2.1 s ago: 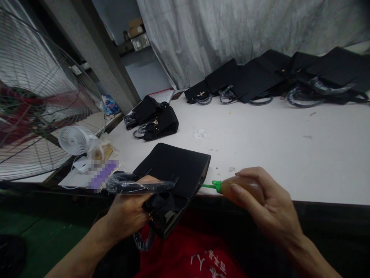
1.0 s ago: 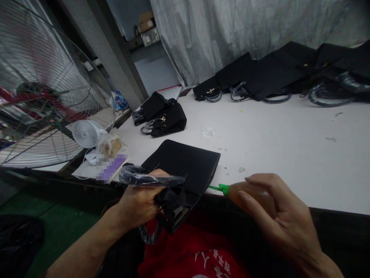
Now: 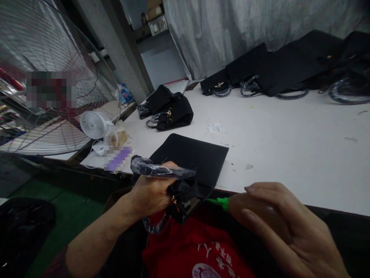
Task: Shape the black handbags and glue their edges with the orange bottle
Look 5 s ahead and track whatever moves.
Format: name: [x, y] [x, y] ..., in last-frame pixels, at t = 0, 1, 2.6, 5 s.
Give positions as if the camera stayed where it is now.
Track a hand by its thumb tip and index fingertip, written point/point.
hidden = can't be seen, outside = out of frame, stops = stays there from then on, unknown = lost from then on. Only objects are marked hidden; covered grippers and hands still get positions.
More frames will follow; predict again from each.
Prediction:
orange glue bottle with green nozzle: [256, 215] [254, 221] [252, 240] hidden
black handbag with wrapped handles: [187, 173] [186, 174] [187, 173] [266, 12]
left hand: [178, 185]/[185, 181] [180, 187]/[188, 182] [181, 187]/[186, 183] outside
right hand: [249, 210]/[248, 195] [251, 232]/[249, 209] [246, 245]/[244, 219] unknown

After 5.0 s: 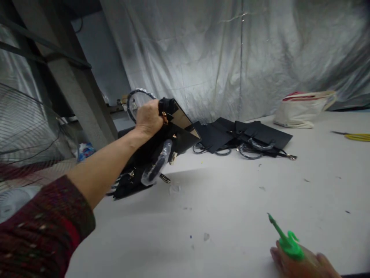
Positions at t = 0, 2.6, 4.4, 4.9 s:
orange glue bottle with green nozzle: hidden [279, 246] [232, 226] [242, 231]
black handbag with wrapped handles: [168, 139] [224, 166] stops
black handbag with wrapped handles: [131, 182] [181, 242] [168, 260] [170, 254]
left hand: [165, 114]/[163, 112] outside unknown

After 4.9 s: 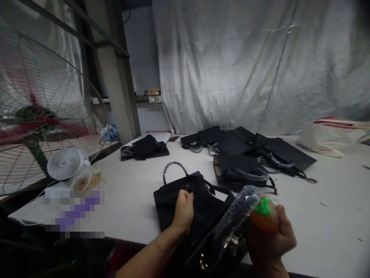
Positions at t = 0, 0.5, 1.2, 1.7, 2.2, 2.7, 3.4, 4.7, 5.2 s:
orange glue bottle with green nozzle: [265, 217] [247, 220] [253, 234] [243, 217] [249, 220] [235, 201] [242, 201] [231, 192] [260, 223]
black handbag with wrapped handles: [202, 220] [201, 223] [186, 237] [195, 236] [194, 244] [193, 234] [202, 183] [190, 185] [197, 177]
left hand: [195, 193]/[192, 199] [220, 206]/[219, 199] [185, 189]/[184, 191] [232, 216]/[214, 196] [199, 220]/[203, 218] [199, 208]/[217, 212] [198, 174]/[217, 179] [212, 178]/[209, 177] [175, 154]/[181, 147]
right hand: [280, 208]/[263, 199] [264, 209]/[246, 198] [259, 214]/[246, 210] [254, 197]/[237, 194] [257, 201]/[241, 193] [245, 184]/[233, 182] [255, 189]/[243, 184] [239, 186]/[232, 178] [264, 211]/[249, 198]

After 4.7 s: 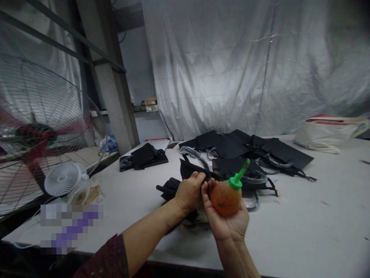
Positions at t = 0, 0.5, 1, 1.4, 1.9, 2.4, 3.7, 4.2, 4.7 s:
orange glue bottle with green nozzle: [226, 198] [257, 228] [283, 259] outside [267, 251] [252, 230] [246, 227] [247, 246] [244, 261]
black handbag with wrapped handles: [186, 193] [192, 185] [170, 214] [180, 238] [180, 234] [183, 240] stops
left hand: [207, 184]/[205, 183] [170, 162]/[175, 156] [190, 175]/[194, 176] [219, 214]/[209, 207] [207, 216]/[209, 210] [210, 215]/[210, 210] stops
right hand: [234, 191]/[226, 184] [259, 215]/[244, 203] [284, 241]/[265, 226] [291, 253]/[279, 246] [262, 240]/[264, 234] [242, 225]/[248, 218] [238, 222]/[244, 216] [240, 242]/[243, 232] [237, 258]/[237, 244]

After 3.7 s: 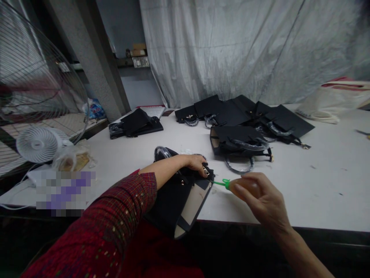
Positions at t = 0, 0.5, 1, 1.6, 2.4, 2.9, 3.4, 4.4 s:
orange glue bottle with green nozzle: [245, 189] [244, 205] [240, 218] [242, 224] [239, 232] [237, 237] [237, 242] [253, 218]
black handbag with wrapped handles: [177, 199] [179, 198] [179, 198] [179, 198] [179, 197] [179, 197] [179, 197] [173, 181]
left hand: [206, 178]/[205, 173] [206, 178]/[205, 174] [206, 178]/[205, 173] [206, 178]/[205, 174] [206, 178]/[205, 174] [206, 178]/[205, 173] [206, 178]/[206, 173] [202, 153]/[200, 149]
right hand: [238, 185]/[243, 180] [237, 203]/[240, 194] [232, 216]/[234, 204] [235, 222]/[237, 209] [232, 236]/[234, 220] [229, 232]/[232, 218] [226, 233]/[229, 222] [242, 217]/[249, 201]

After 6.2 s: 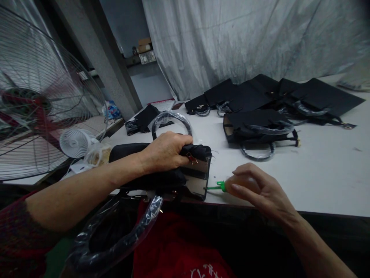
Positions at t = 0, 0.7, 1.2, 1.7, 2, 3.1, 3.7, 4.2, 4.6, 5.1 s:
orange glue bottle with green nozzle: [242, 187] [239, 187] [241, 195] [243, 200] [250, 205] [246, 213] [243, 213] [243, 219] [247, 232] [251, 236]
black handbag with wrapped handles: [166, 175] [161, 191] [168, 206] [172, 206] [172, 204] [175, 202] [175, 202] [176, 202] [175, 201] [176, 196]
left hand: [191, 159]/[188, 157] [185, 176]/[183, 174] [178, 193]/[181, 194] [161, 218]/[173, 218] [161, 219]/[172, 218] [165, 216]/[173, 215] [168, 213]/[175, 212] [169, 212]/[177, 211] [172, 211]/[178, 213] [174, 210]/[178, 212]
right hand: [232, 183]/[235, 175] [233, 186]/[235, 178] [233, 189]/[234, 180] [235, 198]/[238, 189] [240, 202]/[243, 191] [236, 208]/[238, 197] [236, 212]/[239, 200] [234, 217]/[235, 203] [238, 232]/[237, 214] [243, 239]/[240, 217]

